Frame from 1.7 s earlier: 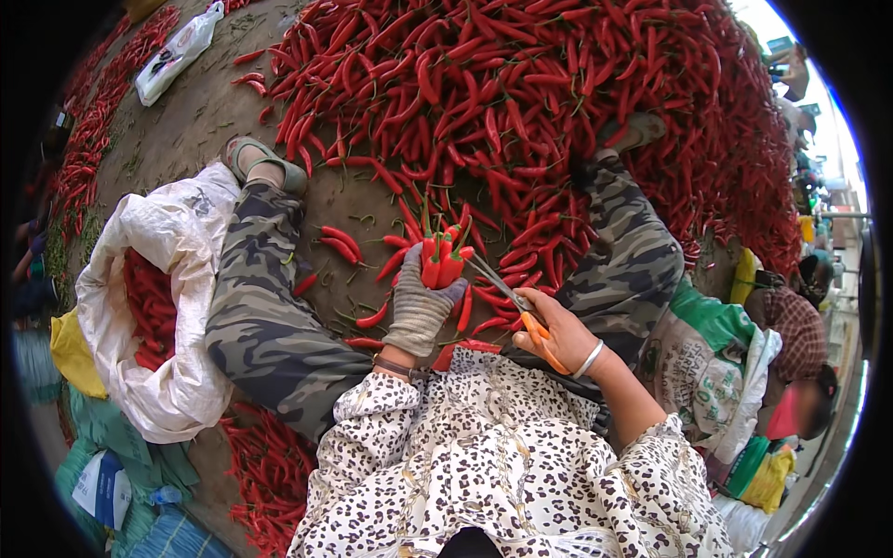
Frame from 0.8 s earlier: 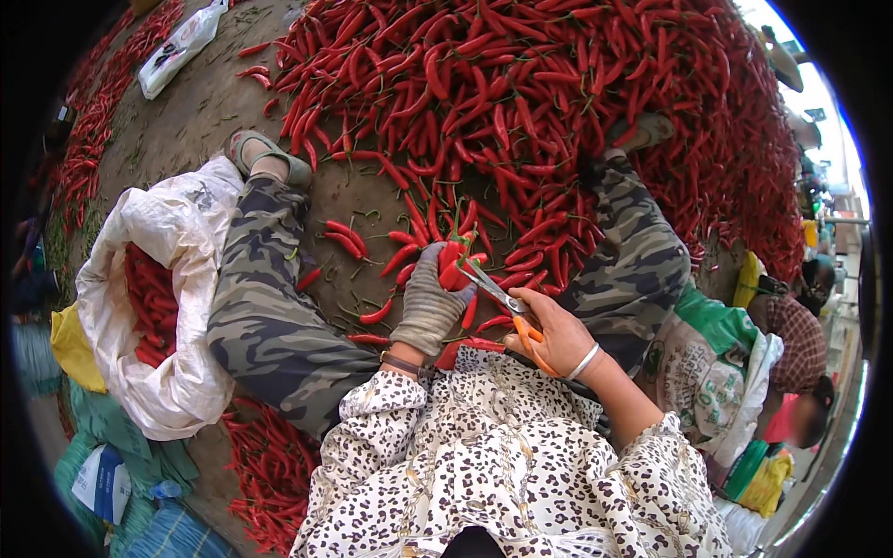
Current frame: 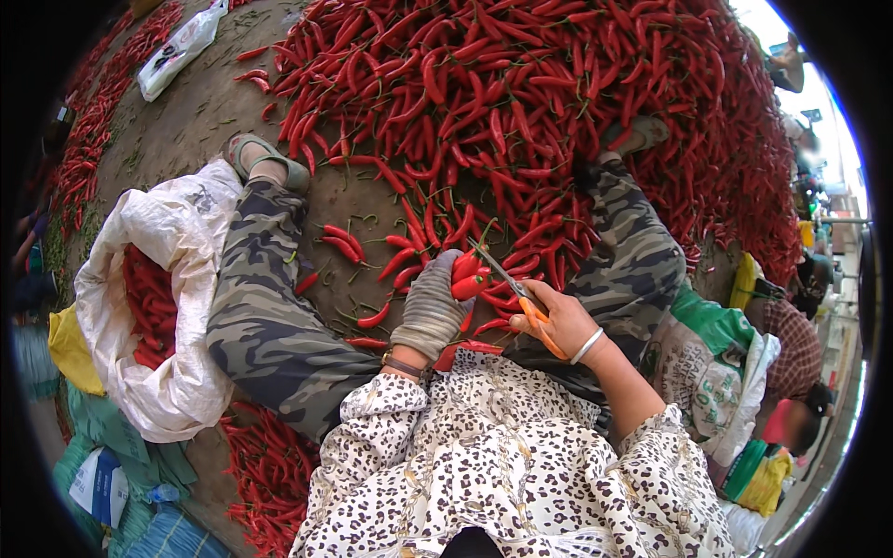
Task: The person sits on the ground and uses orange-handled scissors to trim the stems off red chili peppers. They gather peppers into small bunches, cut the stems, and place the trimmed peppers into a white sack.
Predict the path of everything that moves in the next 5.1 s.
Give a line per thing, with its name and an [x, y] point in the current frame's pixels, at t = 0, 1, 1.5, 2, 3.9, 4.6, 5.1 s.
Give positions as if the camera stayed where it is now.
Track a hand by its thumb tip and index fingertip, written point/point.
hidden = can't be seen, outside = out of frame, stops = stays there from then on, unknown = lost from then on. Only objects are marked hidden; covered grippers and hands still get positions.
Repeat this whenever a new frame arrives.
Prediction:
orange-handled scissors: [522, 294] [514, 292] [504, 288] hidden [487, 235] stops
bunch of red chili peppers: [467, 276] [101, 334] hidden hidden hidden hidden hidden
bunch of red chili peppers: hidden hidden hidden hidden [442, 199] [423, 251] [454, 264]
left hand: [471, 291]/[457, 254] [112, 319]/[106, 306] [404, 155]/[382, 103] [471, 138]/[469, 95] [474, 283]/[458, 266] [436, 239]/[439, 251] [483, 259]/[477, 252]
right hand: [511, 322]/[524, 289] [508, 280]/[501, 284] [499, 277]/[494, 282] [497, 278]/[495, 278] [425, 206]/[427, 203] [490, 239]/[481, 239] [498, 180]/[503, 162]

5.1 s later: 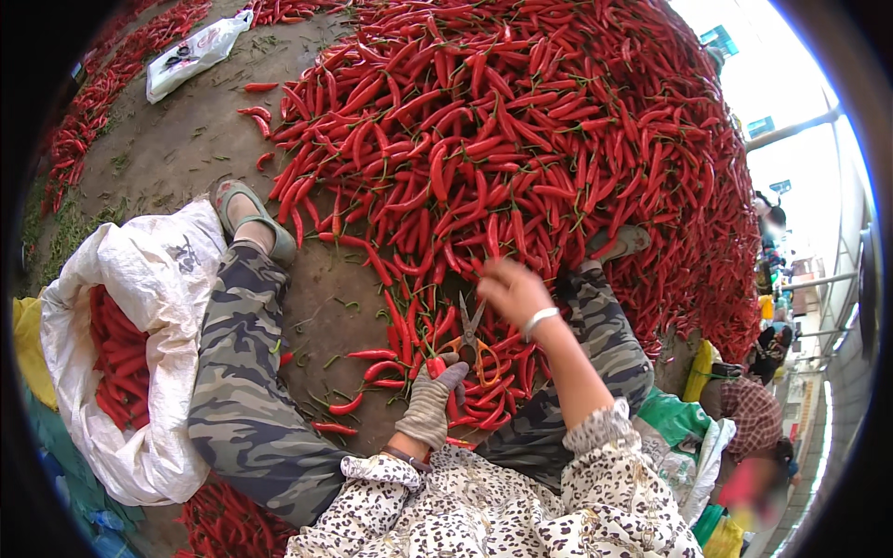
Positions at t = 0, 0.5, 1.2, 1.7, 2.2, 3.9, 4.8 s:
bunch of red chili peppers: [437, 368] [426, 369] [403, 358] [410, 351] [429, 368] [423, 387] [373, 367]
red chili pepper: hidden hidden [449, 250] [448, 344] [466, 357] hidden hidden
left hand: [466, 368]/[459, 357] [448, 369]/[439, 352] [434, 358]/[423, 339] [425, 354]/[429, 334] [451, 368]/[457, 350] [451, 398]/[451, 387] [388, 344]/[385, 351]
right hand: [491, 291]/[498, 272] [492, 235]/[506, 229] [444, 245]/[450, 247] [437, 359]/[443, 344] [457, 368]/[465, 355] [462, 381]/[457, 370] [446, 368]/[486, 332]

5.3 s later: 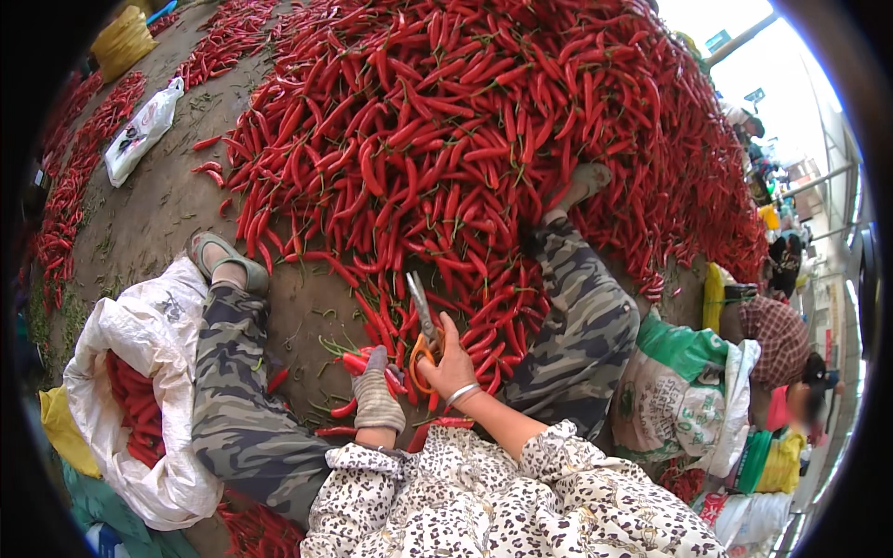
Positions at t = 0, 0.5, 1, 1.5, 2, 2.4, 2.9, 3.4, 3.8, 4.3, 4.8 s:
orange-handled scissors: [427, 336] [480, 122] [453, 207] stops
bunch of red chili peppers: [368, 367] [394, 365] [417, 376] [405, 370] [404, 368] [388, 360] [412, 368] [391, 366] [383, 362] [259, 406] [273, 404]
red chili pepper: hidden hidden hidden hidden [414, 304] [428, 297] [438, 354] hidden hidden hidden hidden
red chili pepper: hidden hidden hidden hidden hidden hidden hidden [422, 305] [396, 360] hidden hidden
left hand: [377, 343]/[373, 351] [417, 353]/[406, 357] [438, 367]/[428, 365] [425, 359]/[420, 362] [426, 361]/[419, 360] [409, 350]/[399, 350] [426, 366]/[415, 359] [389, 353]/[398, 345] [383, 350]/[390, 344] [273, 389]/[234, 370] [294, 387]/[260, 374]
right hand: [425, 355]/[449, 312] [469, 137]/[473, 124] [395, 332]/[366, 324] [467, 328]/[458, 321] [430, 323]/[427, 298] [440, 317]/[441, 301] [424, 348]/[425, 362] [442, 287]/[425, 286] [426, 379]/[391, 344] [424, 337]/[418, 322] [402, 347]/[399, 338]

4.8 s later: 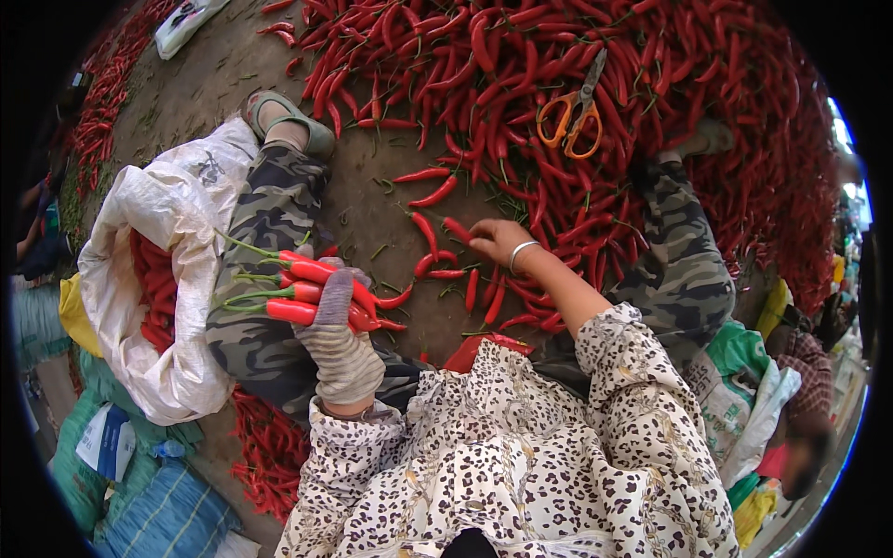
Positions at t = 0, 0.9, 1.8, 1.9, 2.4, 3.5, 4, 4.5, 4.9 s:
bunch of red chili peppers: [315, 290] [323, 285] [363, 271] [391, 265] [438, 281] [427, 277] [427, 275] [435, 272] [439, 276]
red chili pepper: hidden hidden hidden hidden hidden hidden [513, 240] [504, 257] [470, 255]
left hand: [345, 273]/[305, 251] [342, 268]/[312, 245] [390, 259]/[357, 236] [418, 256]/[390, 230] [453, 271]/[454, 269] [436, 269]/[434, 237] [439, 266]/[433, 239] [456, 274]/[447, 254] [461, 279]/[452, 251]
right hand: [473, 245]/[471, 234] [403, 323]/[390, 294] [529, 242]/[540, 230] [533, 254]/[545, 241] [479, 286]/[465, 257] [553, 263]/[574, 267] [514, 230]/[515, 218] [520, 227]/[498, 223] [477, 245]/[454, 236]

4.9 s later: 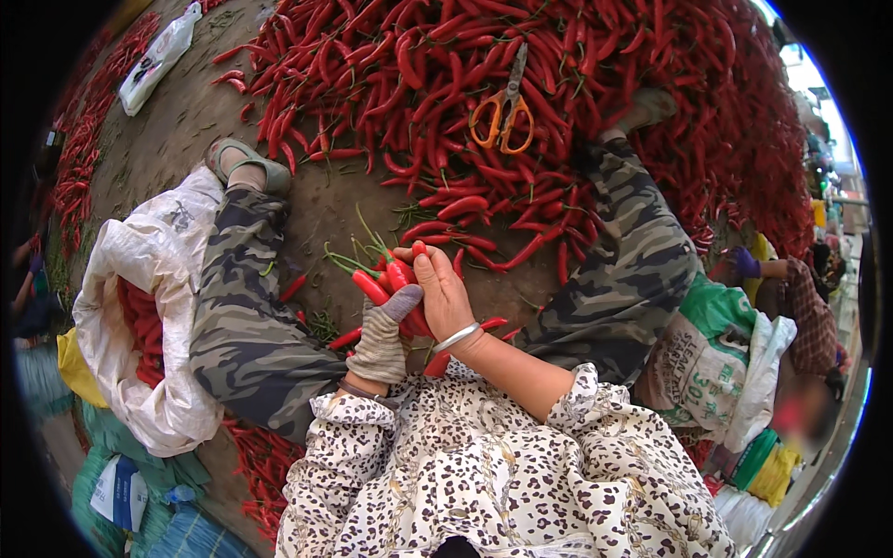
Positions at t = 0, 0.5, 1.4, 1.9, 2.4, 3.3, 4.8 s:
bunch of red chili peppers: [395, 289] [407, 275] [373, 285] [383, 280] [378, 284] [382, 287] [380, 271]
red chili pepper: [420, 265] [392, 196] hidden hidden hidden hidden hidden
red chili pepper: hidden hidden hidden [470, 234] [432, 206] hidden hidden
red chili pepper: hidden hidden hidden hidden hidden [524, 247] [424, 278]
left hand: [413, 288]/[405, 265] [426, 266]/[399, 251] [400, 274]/[378, 267] [401, 276]/[388, 263] [404, 286]/[381, 249] [388, 279]/[398, 268] [396, 266]/[377, 245]
right hand: [423, 254]/[404, 250] [394, 153]/[378, 145] [520, 238]/[514, 225] [488, 244]/[498, 236] [457, 220]/[465, 207] [510, 259]/[524, 262] [423, 278]/[422, 269]

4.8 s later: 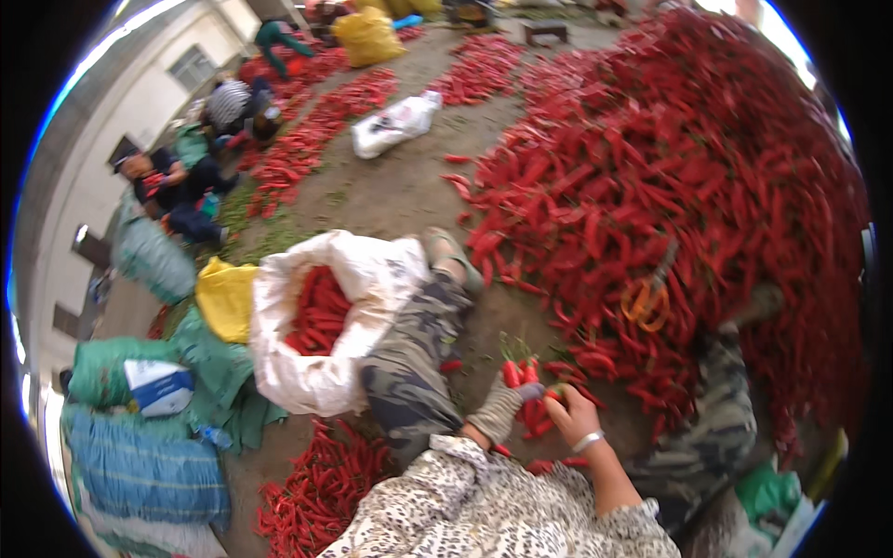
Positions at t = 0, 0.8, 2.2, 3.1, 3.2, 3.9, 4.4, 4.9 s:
orange-handled scissors: [653, 290] [653, 290] [636, 353] [605, 430] [609, 431] [613, 443] [615, 443] [613, 433]
bunch of red chili peppers: [523, 382] [539, 419] [530, 391] [538, 402] [542, 407] [548, 408] [547, 407] [556, 417]
left hand: [537, 383]/[529, 363] [556, 429]/[553, 410] [549, 412]/[548, 380] [549, 433]/[549, 385] [553, 434]/[552, 391] [558, 424]/[548, 387] [559, 428]/[549, 389] [563, 437]/[559, 396]
right hand: [553, 398]/[554, 393] [565, 410]/[563, 396] [615, 381]/[641, 347] [591, 450]/[607, 424] [595, 452]/[612, 424] [599, 474]/[620, 434] [607, 468]/[622, 434] [600, 463]/[616, 425]

